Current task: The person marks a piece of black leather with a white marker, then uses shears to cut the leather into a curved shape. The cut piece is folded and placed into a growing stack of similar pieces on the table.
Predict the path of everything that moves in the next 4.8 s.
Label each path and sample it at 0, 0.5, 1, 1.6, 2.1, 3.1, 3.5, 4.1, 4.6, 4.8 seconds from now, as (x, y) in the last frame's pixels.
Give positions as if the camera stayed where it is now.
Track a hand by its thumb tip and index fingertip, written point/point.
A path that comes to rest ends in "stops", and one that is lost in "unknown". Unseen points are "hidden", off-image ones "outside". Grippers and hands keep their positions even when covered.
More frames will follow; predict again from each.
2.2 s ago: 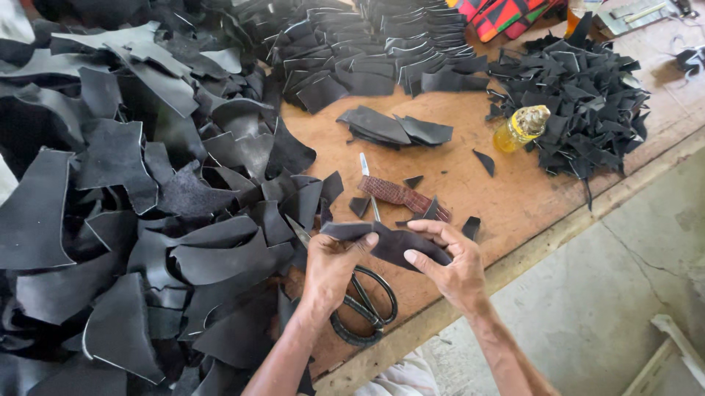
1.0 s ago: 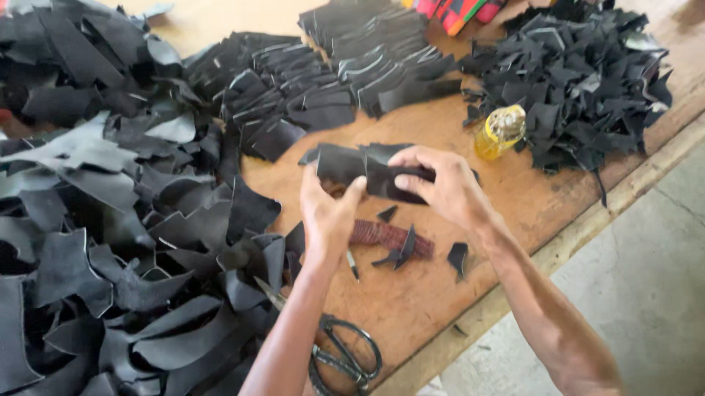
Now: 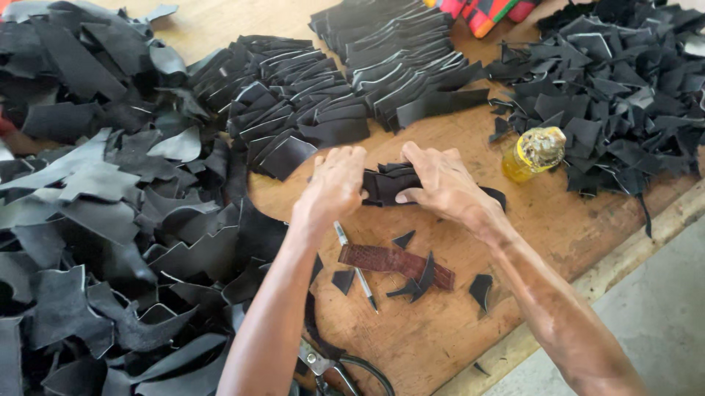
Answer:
small stack of black leather strips: (383, 180) (360, 169) (322, 150) (324, 157) stops
reddish-brown leather template: (397, 263) (397, 263) (397, 263) (397, 263) (378, 258) (299, 210) stops
bottle of yellow oil: (532, 154) (532, 154) (532, 154) (532, 154) (532, 154) (532, 154) (532, 154) (546, 146) (492, 123) (449, 138)
small angular black leather scrap: (343, 280) (343, 280) (343, 280) (343, 280) (343, 280) (343, 280) (359, 272) hidden hidden hidden
small black leather trimmings: (480, 290) (480, 290) (480, 290) (480, 290) (480, 290) (425, 275) (428, 271) (525, 212) (525, 206) (532, 194)
left hand: (364, 194)/(359, 168) (332, 180)/(335, 163) (316, 171)/(308, 122) (327, 224)/(324, 184) (344, 261)/(355, 229) (322, 264)/(313, 251) (356, 278)/(351, 272) (530, 182)/(506, 134) (472, 154)/(452, 119) (436, 162)/(416, 136)
right hand: (400, 200)/(407, 164) (380, 179)/(372, 152) (342, 151)/(319, 111) (389, 231)/(380, 197) (397, 261)/(405, 248) (417, 282)/(417, 248) (411, 293)/(421, 245) (517, 221)/(553, 185) (506, 213)/(549, 176) (512, 201)/(557, 163)

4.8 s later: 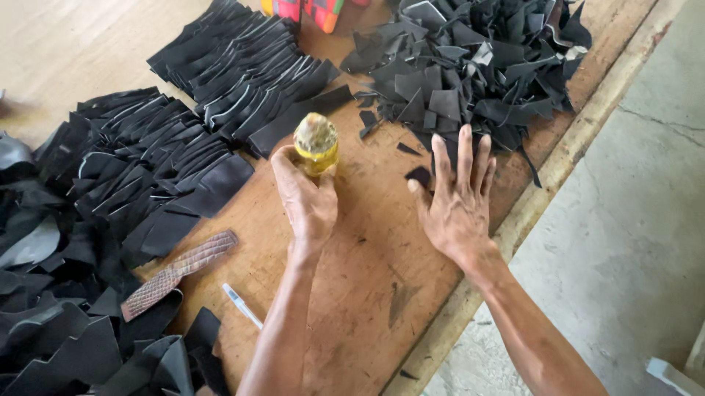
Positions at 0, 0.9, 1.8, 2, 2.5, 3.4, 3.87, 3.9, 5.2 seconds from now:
reddish-brown leather template: (178, 272) (178, 272) (178, 272) (178, 272) (245, 234) (256, 250) (267, 253) (268, 254) (259, 255)
heap of small black leather offcuts: (471, 66) (476, 59) (424, 72) stops
pile of large black leather pieces: (72, 314) (72, 314) (72, 314) (72, 314) (79, 379) (78, 362) stops
left hand: (329, 168)/(297, 149) (460, 123)/(438, 82) outside/(248, 382) outside/(249, 356) (236, 324)/(218, 287) (243, 361)/(228, 330) (254, 361)/(234, 333) (253, 361)/(233, 333) (225, 331)/(194, 310)
right hand: (411, 186)/(438, 136) (452, 112)/(458, 75) (263, 319)/(248, 290) (243, 277)/(219, 260) (278, 232)/(264, 208) (290, 263)/(276, 230) (307, 265)/(285, 232) (309, 264)/(286, 232) (286, 256)/(269, 233)

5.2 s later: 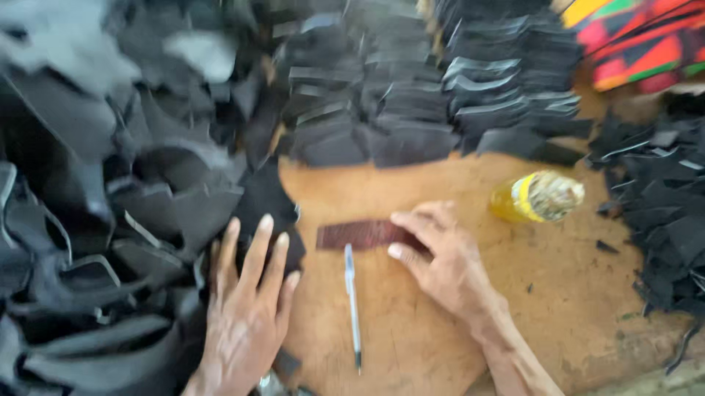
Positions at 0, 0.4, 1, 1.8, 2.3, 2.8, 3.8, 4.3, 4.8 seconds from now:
reddish-brown leather template: (380, 234) (474, 276) (501, 279) (560, 291) (617, 279) stops
white pen: (354, 308) (354, 308) (434, 314) (536, 311) (586, 297) stops
neat row of stacked black leather strips: (512, 77) (512, 77) (512, 77) (512, 77) (512, 77) (512, 77) (475, 41) (485, 13) (498, 25)
left hand: (296, 274)/(284, 234) (299, 275)/(290, 228) (404, 321)/(413, 305) (498, 314)/(520, 295) (459, 201)/(484, 170) (453, 97)/(458, 41) outside outside (398, 305)/(396, 254)
right hand: (393, 250)/(396, 218) (474, 291)/(481, 258) (496, 296)/(508, 277) (563, 307)/(554, 282) (552, 190)/(573, 141) (482, 161)/(496, 78) (472, 105)/(455, 61) (470, 76)/(458, 26) (520, 197)/(516, 99)

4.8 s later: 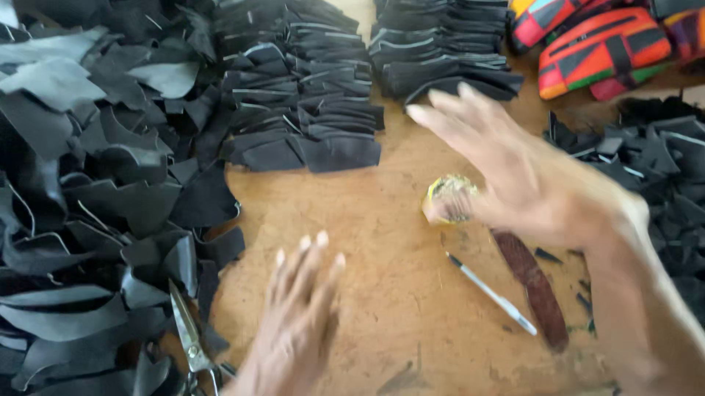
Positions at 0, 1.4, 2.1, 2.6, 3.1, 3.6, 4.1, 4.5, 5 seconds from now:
bottle of yellow oil: (451, 200) (528, 202) stops
black-handled shears: (198, 358) (198, 358) (198, 358) (198, 358) (198, 358) (157, 286) (144, 341) (390, 329) (672, 230)
pile of large black leather pieces: (105, 198) (105, 198) (51, 256) (19, 243) (71, 189) stops
left hand: (341, 307)/(337, 258) (407, 386)/(396, 333) (250, 335)/(205, 284) (219, 306)/(168, 262) (222, 326)/(156, 300) (228, 322)/(160, 311) (174, 383)/(155, 366) (418, 393)/(402, 348) (274, 306)/(211, 281)
right hand: (432, 203)/(426, 111) (507, 228)/(555, 149) (163, 253)/(146, 187) (150, 232)/(117, 152) (280, 277)/(278, 246) (342, 318)/(338, 294) (329, 352)/(320, 342) (389, 364)/(388, 277) (631, 233)/(691, 220)

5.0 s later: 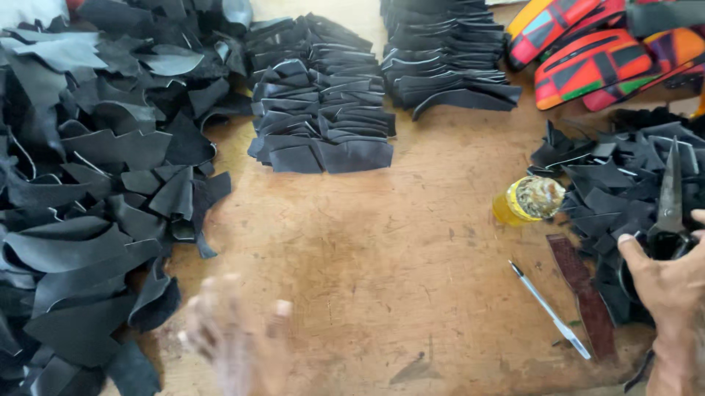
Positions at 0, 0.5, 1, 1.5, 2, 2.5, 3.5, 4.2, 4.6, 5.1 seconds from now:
black-handled shears: (668, 233) (638, 257) stops
left hand: (286, 305)/(229, 277) (246, 301)/(218, 292) (302, 202)/(277, 170) (336, 78)/(335, 69) (309, 172)/(308, 143) (322, 93)/(308, 68) (339, 27)/(325, 11) (341, 22)/(323, 13) (343, 31)/(334, 35) (344, 38)/(335, 38)
right hand: (631, 241)/(688, 228) (608, 269)/(643, 256) (356, 182)/(377, 129) (341, 172)/(353, 116) (373, 172)/(370, 147) (328, 174)/(354, 115) (303, 169)/(314, 108) stops

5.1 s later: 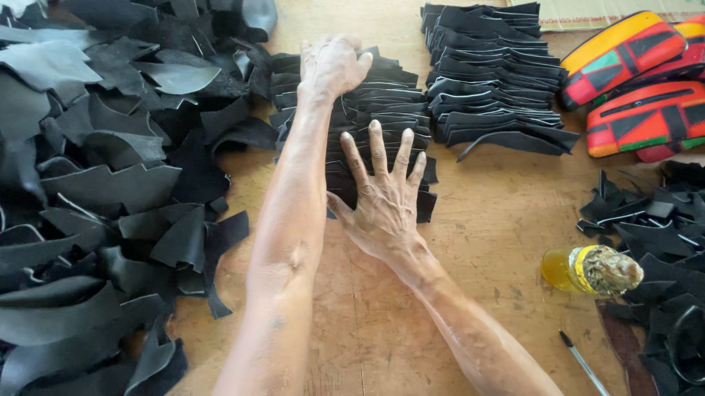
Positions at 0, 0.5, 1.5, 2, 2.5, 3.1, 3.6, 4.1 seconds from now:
wide row of stacked black leather strips: (352, 132) (356, 158) (370, 252) (285, 296) (277, 323) (295, 300) (339, 335) (273, 321)
left hand: (377, 52)/(364, 49) (378, 73)/(363, 70) (385, 161)/(369, 148) (276, 196)/(263, 186) (265, 219)/(253, 218) (276, 201)/(267, 201) (314, 233)/(306, 234) (241, 221)/(233, 220)
right hand: (325, 200)/(345, 136) (329, 224)/(349, 160) (340, 331)/(364, 266) (257, 395)/(260, 322) outside/(251, 356) outside/(272, 329) outside/(329, 361) outside/(252, 349)

